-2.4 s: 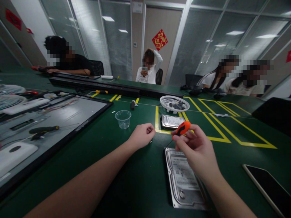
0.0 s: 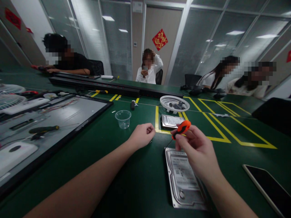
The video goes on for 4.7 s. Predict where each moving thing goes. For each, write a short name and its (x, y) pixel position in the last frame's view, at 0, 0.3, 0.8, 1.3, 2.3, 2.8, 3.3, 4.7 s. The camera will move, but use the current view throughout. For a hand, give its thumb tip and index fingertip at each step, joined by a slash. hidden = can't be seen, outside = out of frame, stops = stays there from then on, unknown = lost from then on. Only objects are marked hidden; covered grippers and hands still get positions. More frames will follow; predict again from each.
right hand: (176, 135)/(176, 130) (175, 136)/(179, 133) (174, 136)/(181, 134) (174, 136)/(181, 135) (175, 136)/(185, 137) (174, 135)/(180, 133) (175, 135)/(179, 132) (177, 135)/(178, 129)

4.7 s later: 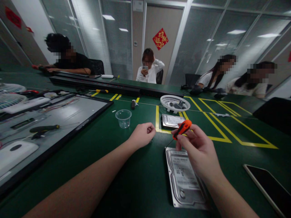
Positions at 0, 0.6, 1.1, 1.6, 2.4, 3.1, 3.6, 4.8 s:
right hand: (178, 134)/(178, 129) (176, 134)/(177, 130) (176, 135)/(177, 131) (176, 135)/(178, 131) (175, 135)/(181, 132) (177, 134)/(177, 128) (177, 134)/(177, 129) (174, 135)/(183, 135)

